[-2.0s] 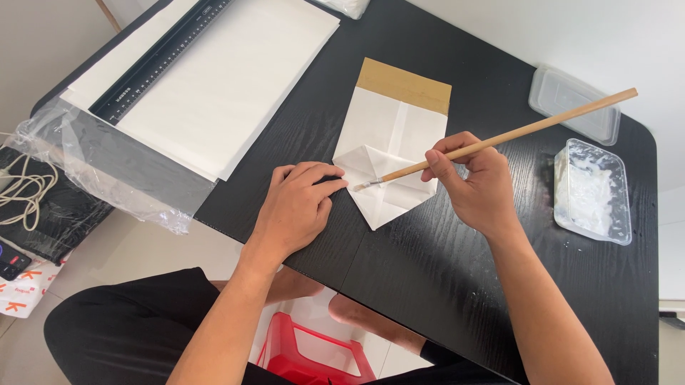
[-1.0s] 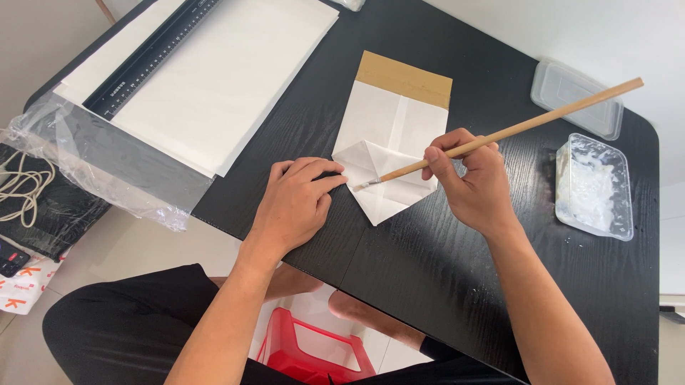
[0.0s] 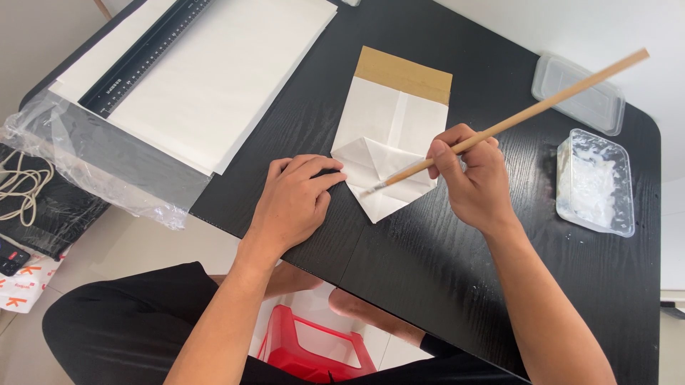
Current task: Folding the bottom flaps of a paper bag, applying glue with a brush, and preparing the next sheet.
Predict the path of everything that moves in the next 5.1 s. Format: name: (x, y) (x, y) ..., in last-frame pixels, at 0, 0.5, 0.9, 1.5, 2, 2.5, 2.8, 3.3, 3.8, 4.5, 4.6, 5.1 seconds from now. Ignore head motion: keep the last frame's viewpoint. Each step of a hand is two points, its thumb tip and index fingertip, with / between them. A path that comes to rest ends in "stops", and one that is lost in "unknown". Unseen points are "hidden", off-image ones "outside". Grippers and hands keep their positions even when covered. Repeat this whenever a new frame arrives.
long wooden glue brush: (504, 125) (504, 126) (497, 123) (503, 123) (496, 125) (494, 121) (497, 132) (499, 132) (500, 132) (504, 123) (496, 126) (539, 121)
right hand: (435, 137)/(426, 155) (434, 138)/(425, 155) (431, 138)/(424, 158) (435, 136)/(425, 157) (429, 138)/(421, 158) (431, 141)/(422, 164) (427, 140)/(418, 160) (428, 139)/(419, 158) (428, 140)/(419, 158) (434, 142)/(424, 164) (429, 147)/(422, 168) (468, 137)/(460, 160)

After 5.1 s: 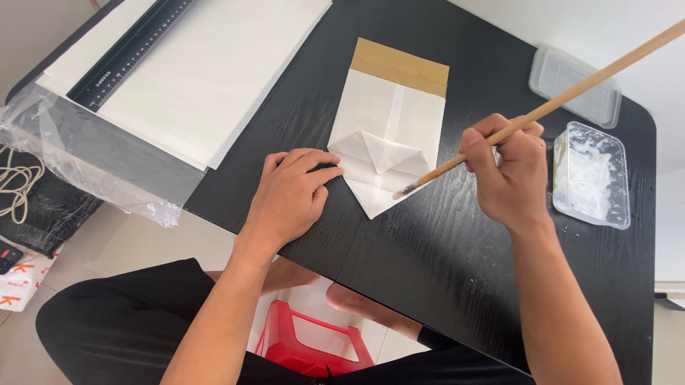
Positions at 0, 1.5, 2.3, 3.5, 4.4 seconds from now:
long wooden glue brush: (538, 112) (489, 135) (499, 141) (603, 155) (637, 267)
white folded paper bag: (386, 136) (388, 136) (387, 136) (388, 137) (375, 190)
left hand: (314, 183)/(342, 174) (315, 183)/(341, 173) (314, 183)/(340, 173) (318, 184)/(343, 172) (352, 290)/(340, 224)
right hand: (467, 128)/(458, 153) (412, 164)/(417, 181) (409, 172)/(411, 185) (561, 139)/(564, 145) (614, 244)/(627, 227)

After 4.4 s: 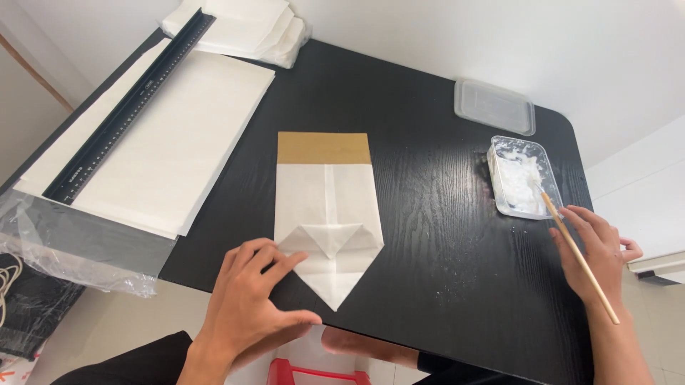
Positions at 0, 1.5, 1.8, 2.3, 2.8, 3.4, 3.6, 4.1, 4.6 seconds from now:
white folded paper bag: (329, 225) (316, 236) (314, 234) (314, 230) stops
brown cardboard template: (324, 150) (324, 150) (284, 167) (281, 165) (284, 164) (285, 166) stops
left hand: (322, 320)/(303, 261) (318, 284)/(296, 262) (319, 279)/(297, 256) (335, 269)/(326, 238) (335, 263)/(326, 238) (329, 254)/(325, 236) stops
right hand: (555, 231)/(560, 215) (357, 336)/(346, 314) (324, 343)/(319, 305) (320, 345)/(318, 300) (318, 341)/(322, 290) (316, 339)/(323, 285) (314, 333)/(325, 277) (328, 327)/(352, 267) (310, 327)/(323, 273)

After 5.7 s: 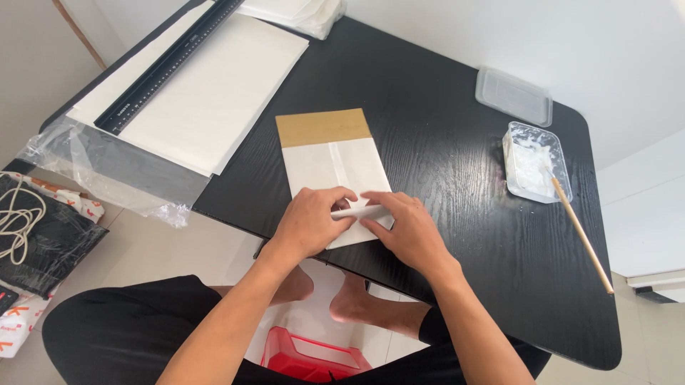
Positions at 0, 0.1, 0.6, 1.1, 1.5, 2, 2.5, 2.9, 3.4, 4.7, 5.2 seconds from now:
white folded paper bag: (337, 187) (335, 188) (342, 188) (351, 211) (360, 243) (361, 223) (344, 176) (337, 169) (334, 182) (315, 285) (271, 293)
brown cardboard template: (323, 128) (318, 130) (334, 127) (345, 141) (352, 171) (347, 159) (336, 113) (322, 108) (316, 121) (228, 240) (166, 286)
left hand: (353, 217)/(358, 202) (355, 222)/(359, 209) (352, 225)/(353, 202) (347, 275)/(344, 255) (343, 296)/(344, 290) (346, 268)/(348, 262) (325, 212)/(324, 208) (317, 197)/(322, 198) (336, 277)/(339, 233) (248, 239)/(174, 179) (164, 264)/(153, 269)
right hand: (364, 223)/(363, 202) (362, 225)/(360, 210) (362, 225)/(361, 219) (364, 283)/(371, 246) (398, 293)/(391, 290) (415, 256)/(401, 270) (388, 225)/(386, 191) (384, 229)/(383, 188) (393, 243)/(387, 213) (393, 300)/(393, 292) (340, 310)/(337, 297)

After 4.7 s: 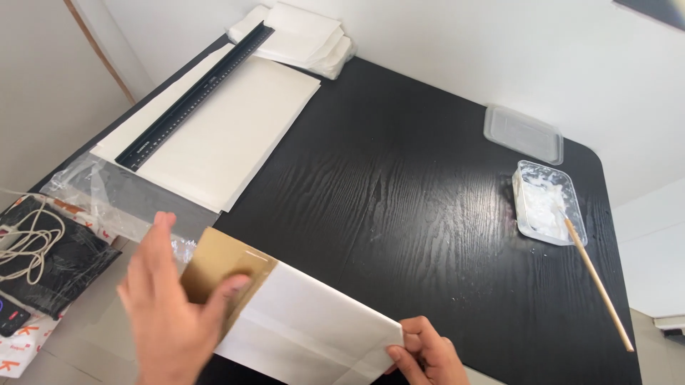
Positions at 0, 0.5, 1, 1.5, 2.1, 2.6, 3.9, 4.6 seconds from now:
white folded paper bag: (310, 332) (268, 333) (266, 335) (287, 341) (473, 286) (424, 257) (296, 29) (292, 35)
brown cardboard template: (227, 280) (165, 324) (162, 319) (134, 324) (217, 235) (334, 229) (382, 242) (382, 242)
black metal ruler: (196, 95) (196, 95) (196, 95) (196, 95) (196, 95) (196, 95) (180, 67) (190, 79)
left hand: (245, 283)/(177, 221) (163, 300)/(153, 304) (142, 304)/(141, 294) (44, 315)/(46, 317) (126, 238)/(130, 243) (287, 221)/(294, 204) (194, 65)/(188, 45) (214, 73)/(208, 50)
right hand: (392, 348)/(392, 338) (337, 355)/(335, 340) (331, 364)/(326, 345) (357, 359)/(358, 344) (503, 334)/(505, 313) (474, 307)/(491, 278) (321, 15)/(328, 11) (296, 51)/(304, 42)

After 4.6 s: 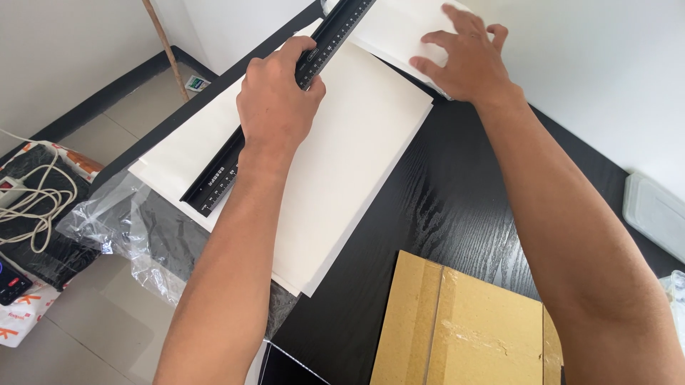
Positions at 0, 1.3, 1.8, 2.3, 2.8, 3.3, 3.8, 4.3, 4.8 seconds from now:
black metal ruler: (284, 96) (286, 99) (290, 96) (285, 93) (290, 99) (294, 98) (297, 96) (297, 98) (308, 100)
left hand: (310, 83)/(310, 48) (307, 91)/(314, 62) (307, 96)/(311, 67) (304, 93)/(312, 75) (310, 95)/(312, 78) (308, 101)/(312, 77) (311, 102)/(310, 80) (311, 103)/(313, 83) (295, 131)/(300, 98)
right hand: (415, 61)/(424, 45) (405, 72)/(407, 45) (406, 65)/(404, 42) (406, 66)/(396, 49) (404, 67)/(400, 54) (365, 181)/(353, 152) (355, 229)/(346, 230) (351, 246)/(346, 235) (328, 250)/(324, 247)

